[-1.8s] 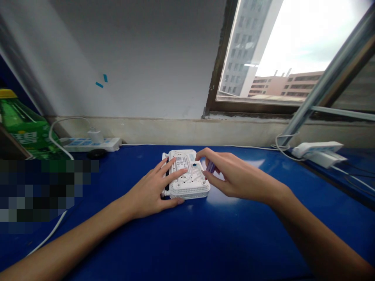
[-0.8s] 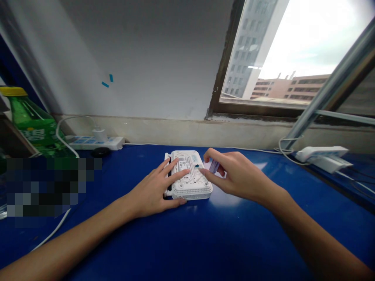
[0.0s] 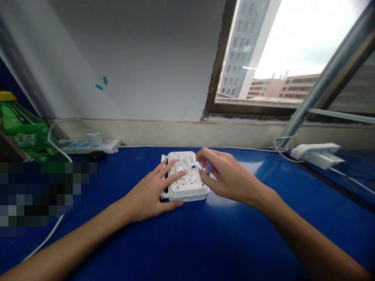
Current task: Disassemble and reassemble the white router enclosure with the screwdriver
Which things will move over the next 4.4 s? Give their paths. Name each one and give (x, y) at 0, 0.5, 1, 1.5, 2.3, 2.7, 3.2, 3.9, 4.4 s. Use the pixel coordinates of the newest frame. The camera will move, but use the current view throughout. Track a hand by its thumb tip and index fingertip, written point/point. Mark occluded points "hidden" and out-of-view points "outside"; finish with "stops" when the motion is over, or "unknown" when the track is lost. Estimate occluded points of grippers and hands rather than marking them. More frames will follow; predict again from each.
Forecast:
right hand: (202, 170)/(199, 165) (201, 171)/(192, 161) (200, 173)/(190, 160) (201, 170)/(191, 160) (202, 173)/(190, 160) (202, 169)/(192, 161) (203, 174)/(190, 157) (203, 173)/(190, 156) (204, 178)/(191, 156)

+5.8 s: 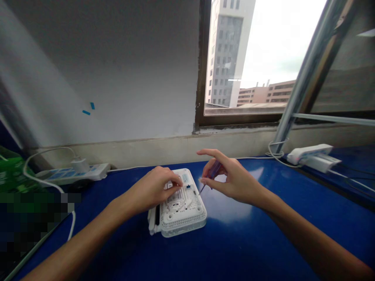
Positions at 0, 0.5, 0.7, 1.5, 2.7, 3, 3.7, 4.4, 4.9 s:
translucent purple screwdriver handle: (214, 170) (209, 173) (215, 168) (234, 159) (234, 161) (228, 160) (221, 162) (213, 167) (204, 173)
screwdriver shaft with red collar: (202, 189) (196, 187) (196, 183) (226, 173) (228, 177) (220, 171) (208, 177) (196, 187) (185, 181)
small black screw: hidden hidden (191, 188) (212, 188) stops
left hand: (180, 188)/(185, 190) (186, 194)/(192, 185) (194, 194)/(196, 197) (212, 179)/(214, 181) (210, 178)/(211, 179) (209, 192)/(189, 177) (193, 218)/(191, 175) (187, 217)/(185, 187) (175, 189)/(177, 188)
right hand: (203, 182)/(197, 154) (198, 182)/(191, 160) (202, 174)/(201, 147) (226, 166)/(221, 146) (226, 170)/(220, 151) (218, 167)/(215, 150) (207, 169)/(213, 142) (196, 177)/(203, 156) (195, 172)/(194, 171)

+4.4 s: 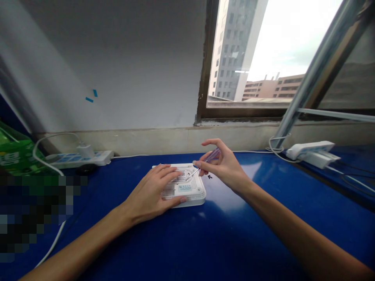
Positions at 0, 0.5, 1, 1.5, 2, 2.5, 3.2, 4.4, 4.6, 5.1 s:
translucent purple screwdriver handle: (212, 156) (203, 161) (203, 165) (203, 166) (207, 163) (204, 168) (198, 176) (229, 177) (228, 176) (226, 180)
screwdriver shaft with red collar: (194, 173) (185, 168) (159, 156) (167, 177) (181, 183) (181, 178) (180, 178) (209, 188) stops
left hand: (184, 200)/(184, 174) (175, 174)/(177, 174) (149, 146)/(150, 148) (171, 167)/(170, 162) (181, 187)/(183, 180) (178, 180)/(179, 177) (179, 181)/(175, 167) (176, 206)/(179, 172) stops
right hand: (195, 164)/(203, 146) (194, 160)/(193, 159) (192, 168)/(191, 166) (192, 170)/(191, 166) (195, 167)/(194, 166) (194, 174)/(190, 171) (190, 183)/(185, 178) (218, 185)/(221, 184) (218, 185)/(220, 184) (214, 186)/(218, 190)

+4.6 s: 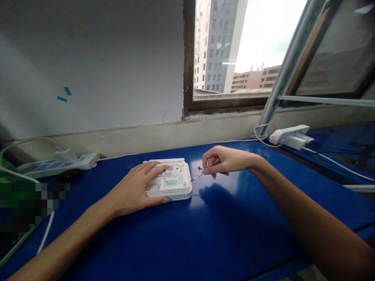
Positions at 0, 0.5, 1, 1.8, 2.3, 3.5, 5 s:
white router base with circuit board: (166, 186) (165, 186) (162, 169) (161, 188) (161, 189) (159, 183) (158, 192)
white vented router cover: (166, 178) (165, 178) (160, 163) (160, 178) (160, 179) (159, 175) (160, 179)
translucent purple screwdriver handle: (214, 165) (213, 169) (205, 162) (210, 167) (208, 167) (205, 166) (203, 176)
screwdriver shaft with red collar: (197, 177) (197, 179) (189, 158) (193, 171) (191, 172) (187, 169) (184, 188)
left hand: (166, 200)/(168, 167) (167, 200)/(169, 166) (161, 179)/(157, 154) (156, 199)/(162, 165) (155, 201)/(162, 167) (155, 190)/(154, 162) (154, 174)/(154, 167)
right hand: (205, 176)/(208, 174) (202, 177)/(206, 180) (193, 159)/(194, 164) (196, 171)/(202, 175) (195, 173)/(202, 177) (191, 176)/(188, 175) (194, 188)/(186, 190)

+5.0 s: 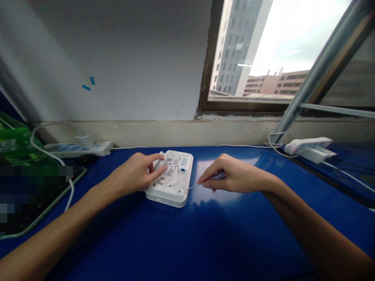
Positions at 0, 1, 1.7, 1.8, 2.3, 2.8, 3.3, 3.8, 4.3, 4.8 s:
translucent purple screwdriver handle: (217, 176) (194, 179) hidden (152, 187) (202, 183) (199, 195) (199, 188) (209, 187) (218, 190) (204, 185)
screwdriver shaft with red collar: (196, 186) (187, 186) (157, 194) (160, 195) (184, 191) (183, 191) (181, 182) (192, 185) (210, 170) (199, 172)
left hand: (167, 168)/(166, 162) (164, 167)/(166, 163) (158, 167)/(165, 162) (158, 167)/(165, 162) (159, 166)/(165, 163) (159, 163)/(164, 163) (165, 164)/(165, 161) (184, 202)/(177, 160) (152, 206)/(169, 164) (169, 204)/(175, 161)
right hand: (206, 187)/(198, 187) (192, 163)/(190, 156) (179, 168)/(174, 167) (181, 169)/(176, 168) (200, 188)/(197, 191) (197, 199)/(191, 205) (188, 192)/(183, 198) (199, 192)/(190, 197) (209, 175)/(197, 155) (199, 175)/(193, 160)

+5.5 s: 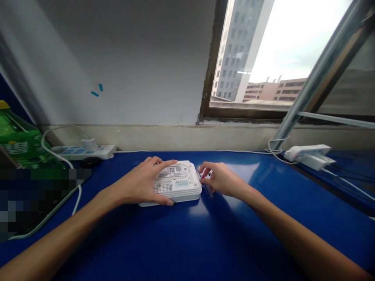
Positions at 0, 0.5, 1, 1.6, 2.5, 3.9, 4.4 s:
white vented router cover: (172, 180) (173, 179) (173, 179) (173, 173) (168, 153) (148, 176) (147, 183)
left hand: (171, 204)/(177, 162) (172, 202)/(178, 161) (171, 200)/(177, 159) (167, 186)/(170, 156) (160, 150)/(159, 145) (137, 161)/(137, 153) (140, 168)/(141, 162)
right hand: (203, 180)/(200, 175) (200, 200)/(187, 163) (193, 202)/(186, 166) (199, 172)/(187, 166) (193, 168)/(196, 151) (166, 169)/(165, 165) (163, 170)/(160, 167)

